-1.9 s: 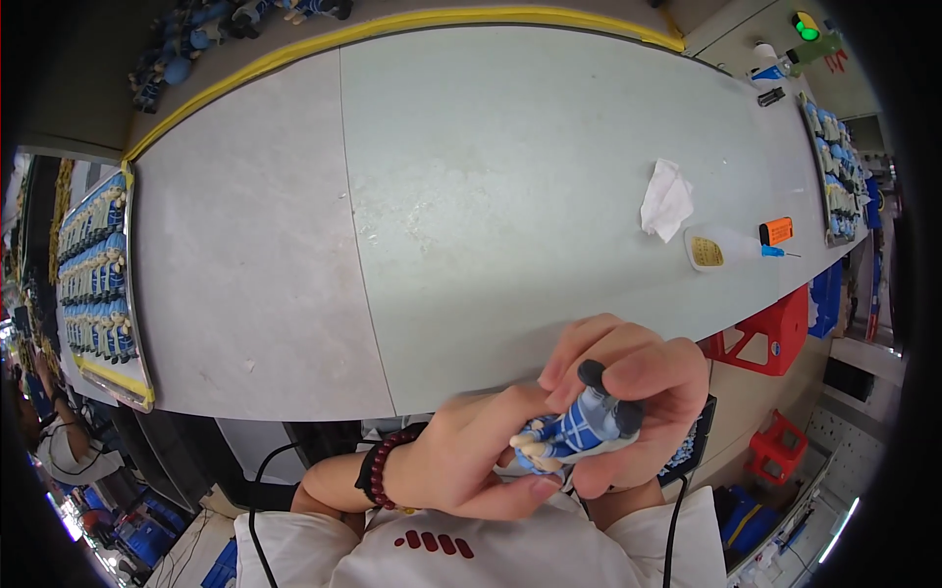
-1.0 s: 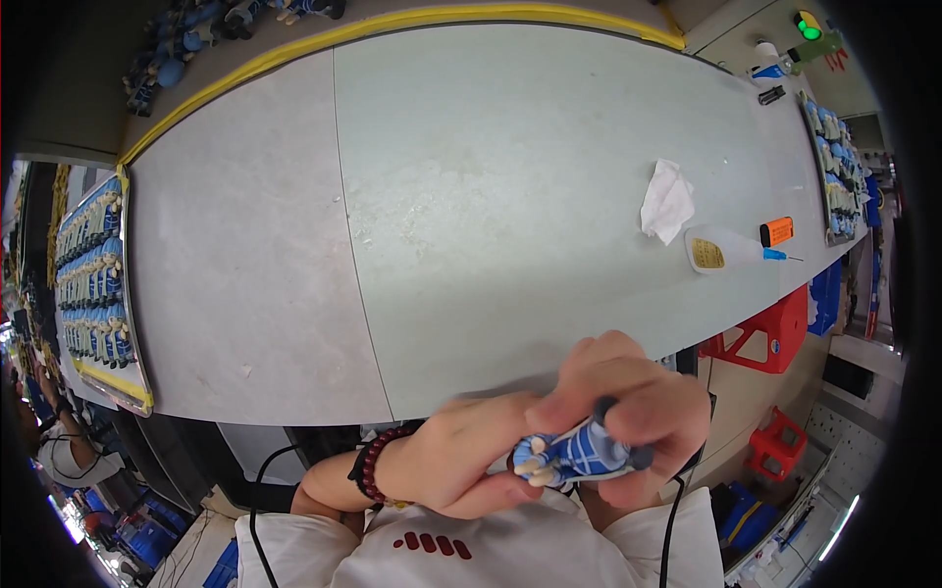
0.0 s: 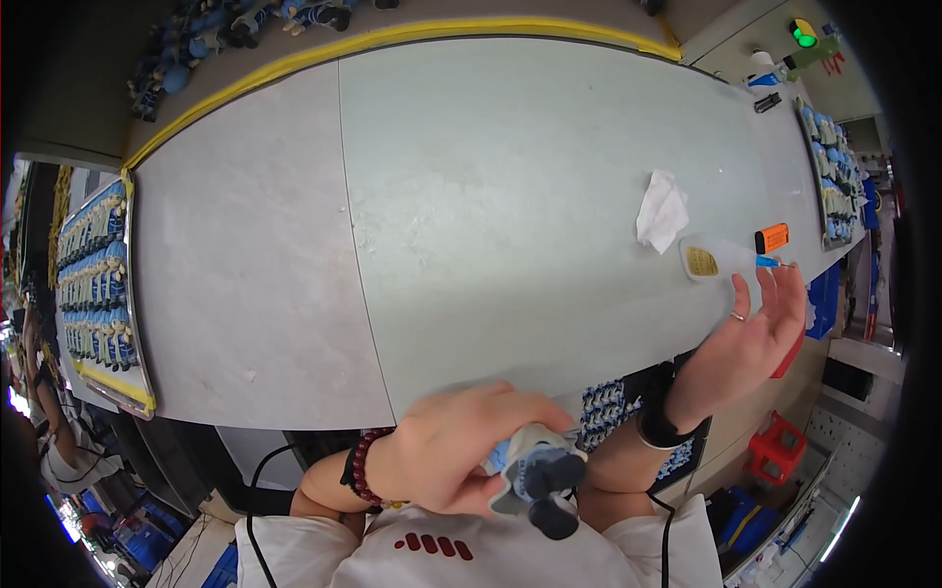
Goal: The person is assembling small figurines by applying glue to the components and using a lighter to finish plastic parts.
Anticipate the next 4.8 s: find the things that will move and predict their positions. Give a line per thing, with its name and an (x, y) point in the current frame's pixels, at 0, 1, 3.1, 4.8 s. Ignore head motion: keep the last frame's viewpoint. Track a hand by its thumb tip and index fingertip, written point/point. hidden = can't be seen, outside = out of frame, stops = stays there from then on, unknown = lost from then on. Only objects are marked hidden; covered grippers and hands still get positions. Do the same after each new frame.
blue-haired figurine: (536, 469) (512, 484) (209, 465) (346, 413)
glue bottle with blue needle tip: (720, 260) (745, 315) (736, 296) (722, 309)
left hand: (518, 466)/(559, 413) (492, 464)/(528, 407) (288, 492)/(147, 404) (287, 505)/(342, 403)
right hand: (761, 303)/(793, 271) (745, 318)/(732, 271) (738, 295)/(718, 258) (718, 309)/(701, 269)

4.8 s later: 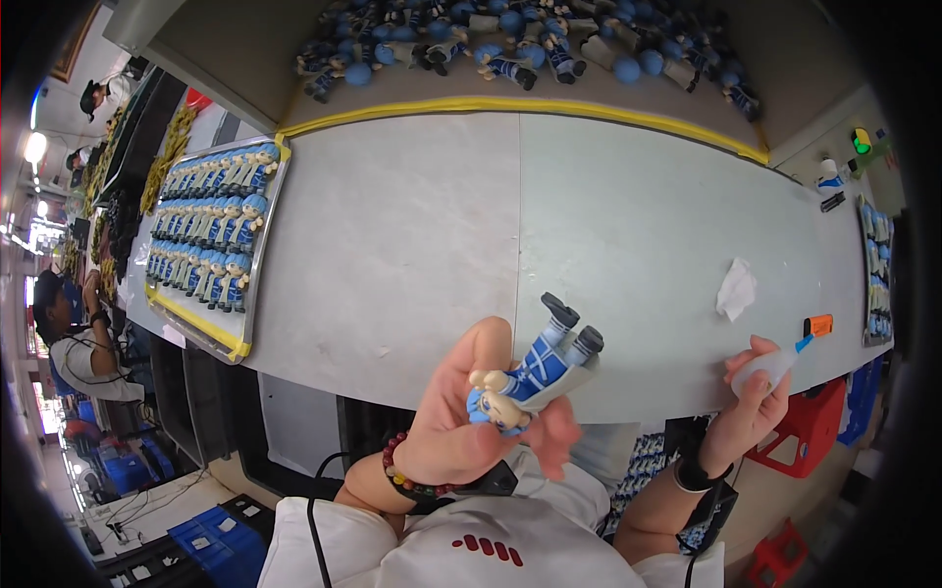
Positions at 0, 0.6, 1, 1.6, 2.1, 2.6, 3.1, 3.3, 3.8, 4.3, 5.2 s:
blue-haired figurine: (527, 376) (547, 393) (552, 397) (579, 412) (616, 434) (617, 439) (601, 436) (562, 448) (538, 479) (520, 471) (545, 465)
glue bottle with blue needle tip: (767, 369) (764, 371) (769, 379) (758, 449) (723, 472) (719, 476) (764, 478) (801, 437) (809, 409) (804, 386) (802, 386)
left hand: (467, 440)/(506, 376) (489, 455)/(493, 394) (503, 473)/(502, 402) (580, 465)/(583, 370) (597, 516)/(598, 422) (602, 524)/(602, 424) (567, 523)/(611, 417) (534, 547)/(594, 445) (529, 556)/(570, 465) (499, 549)/(550, 469) (483, 546)/(569, 474)
right hand: (764, 370)/(756, 340) (759, 370)/(754, 340) (766, 384)/(759, 344) (770, 481)/(770, 428) (748, 514)/(710, 453) (737, 521)/(705, 452) (768, 520)/(771, 450) (808, 473)/(819, 403) (822, 426)/(825, 374) (819, 400)/(817, 356) (816, 397)/(814, 354)

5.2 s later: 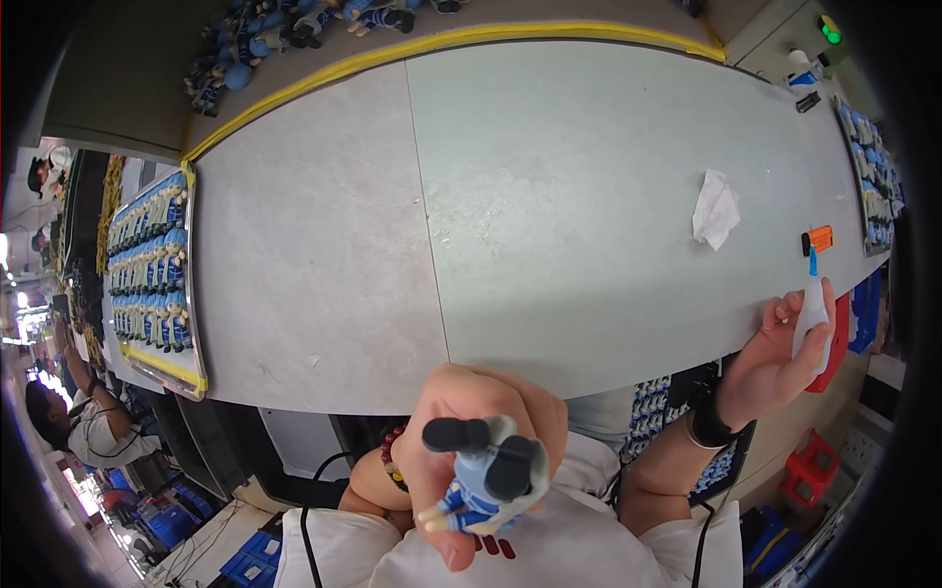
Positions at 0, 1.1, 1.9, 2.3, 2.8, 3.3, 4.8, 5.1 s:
blue-haired figurine: (487, 479) (214, 425) (295, 379) hidden hidden hidden hidden hidden
blue-haired figurine: hidden hidden hidden hidden hidden hidden outside (494, 438)
glue bottle with blue needle tip: (811, 318) (763, 267) (767, 253) (773, 233) (768, 246) (766, 253) (776, 290) (785, 294)
left hand: (430, 573)/(516, 489) (212, 443)/(192, 391) (291, 376)/(285, 371) (318, 328)/(313, 331) (313, 337)/(313, 336) (316, 336)/(314, 334) (678, 7)/outside (577, 512)/(570, 418)
right hand: (829, 331)/(820, 277) (774, 262)/(792, 233) (772, 230)/(798, 223) (777, 217)/(804, 206) (778, 226)/(803, 220) (780, 234)/(797, 226) (741, 287)/(756, 264) (751, 294)/(763, 271)

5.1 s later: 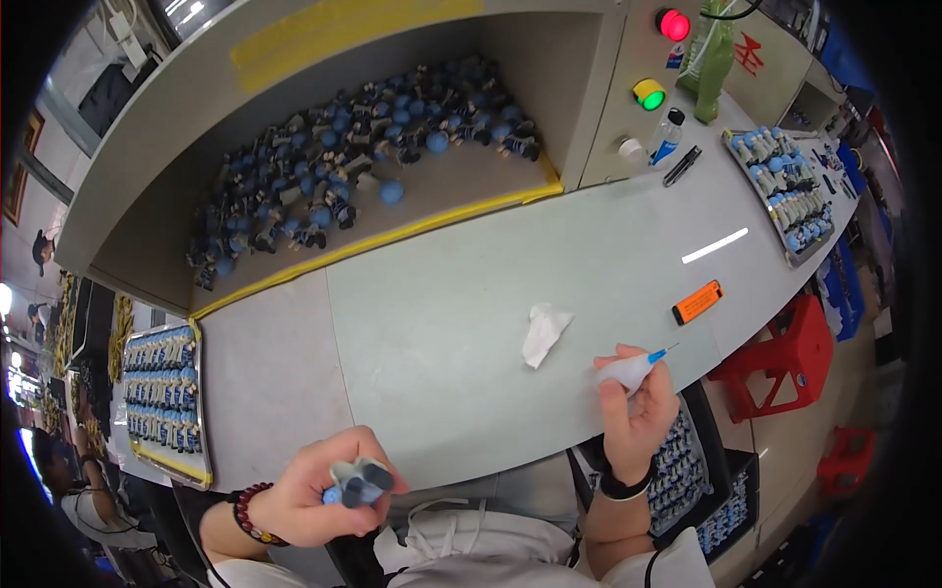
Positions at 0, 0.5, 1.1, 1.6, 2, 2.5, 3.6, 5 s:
blue-haired figurine: (358, 484) (413, 465) (340, 271) (448, 167) (439, 179) (439, 179) hidden hidden
blue-haired figurine: hidden hidden hidden hidden hidden hidden (484, 80) (570, 454)
glue bottle with blue needle tip: (627, 372) (614, 361) (590, 366) stops
left hand: (379, 512)/(402, 477) (379, 478)/(445, 466) (337, 309)/(332, 268) (446, 188)/(438, 142) (444, 152)/(433, 123) (463, 129)/(439, 92) (476, 60)/(473, 65) (565, 486)/(554, 424)
right hand: (606, 380)/(620, 356) (601, 372)/(620, 344) (698, 205)/(712, 176) (624, 165)/(640, 158) (619, 171)/(636, 163) (635, 177)/(655, 149) (666, 162)/(680, 158) (475, 532)/(469, 494)

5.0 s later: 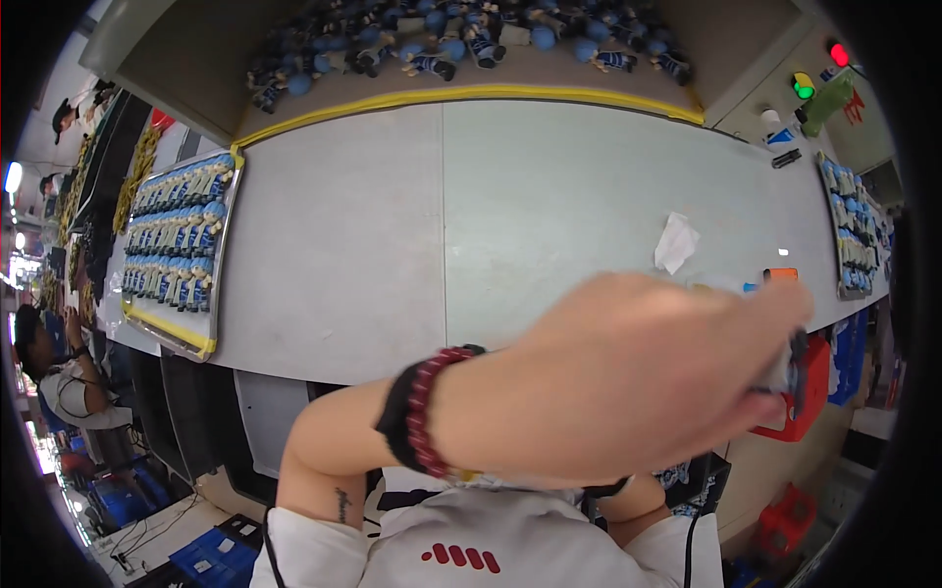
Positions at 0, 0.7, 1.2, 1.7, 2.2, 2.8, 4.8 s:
blue-haired figurine: (783, 370) (520, 304) (556, 297) (410, 277) (502, 321) (507, 299) (529, 366)
glue bottle with blue needle tip: (731, 303) (731, 303) (731, 303) (731, 303) (731, 303) (717, 351) (624, 398)
left hand: (759, 408)/(779, 334) (470, 257)/(584, 199) (600, 316)/(522, 164) (381, 296)/(426, 217) (483, 323)/(518, 299) (527, 355)/(548, 298) (501, 391)/(537, 348)
right hand: (545, 458)/(554, 412) (462, 460)/(470, 390) (429, 457)/(460, 423) (492, 457)/(501, 426) (738, 327)/(787, 296) (708, 369)/(703, 317) (600, 417)/(591, 373)

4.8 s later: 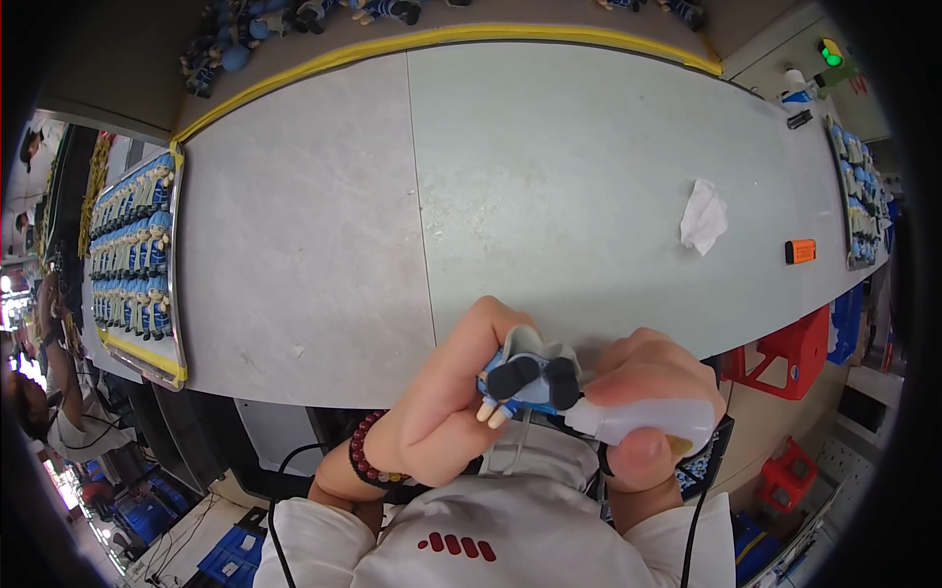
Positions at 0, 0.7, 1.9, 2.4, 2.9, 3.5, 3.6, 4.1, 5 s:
blue-haired figurine: (523, 378) (533, 373) (523, 366) (523, 373) (532, 366) (480, 361) (481, 360) (493, 340) (516, 336)
glue bottle with blue needle tip: (642, 422) (749, 403) (681, 415) (672, 412) (686, 424) (781, 271) (778, 261) (776, 254) (776, 254)
crumpled white tissue: (702, 216) (702, 216) (702, 216) (702, 216) (702, 216) (702, 216) (702, 216) (692, 208) (630, 381)
left hand: (494, 409)/(530, 356) (552, 419)/(565, 354) (553, 432)/(550, 322) (552, 430)/(549, 321) (532, 421)/(556, 362) (484, 420)/(523, 377) (480, 418)/(520, 377) (496, 415)/(530, 346) (523, 427)/(538, 347)
right hand: (613, 441)/(599, 386) (786, 408)/(745, 388) (713, 455)/(637, 395) (701, 443)/(629, 388) (675, 455)/(644, 399) (790, 276)/(810, 246) (776, 264)/(805, 234) (680, 278)/(682, 239) (606, 411)/(613, 425)

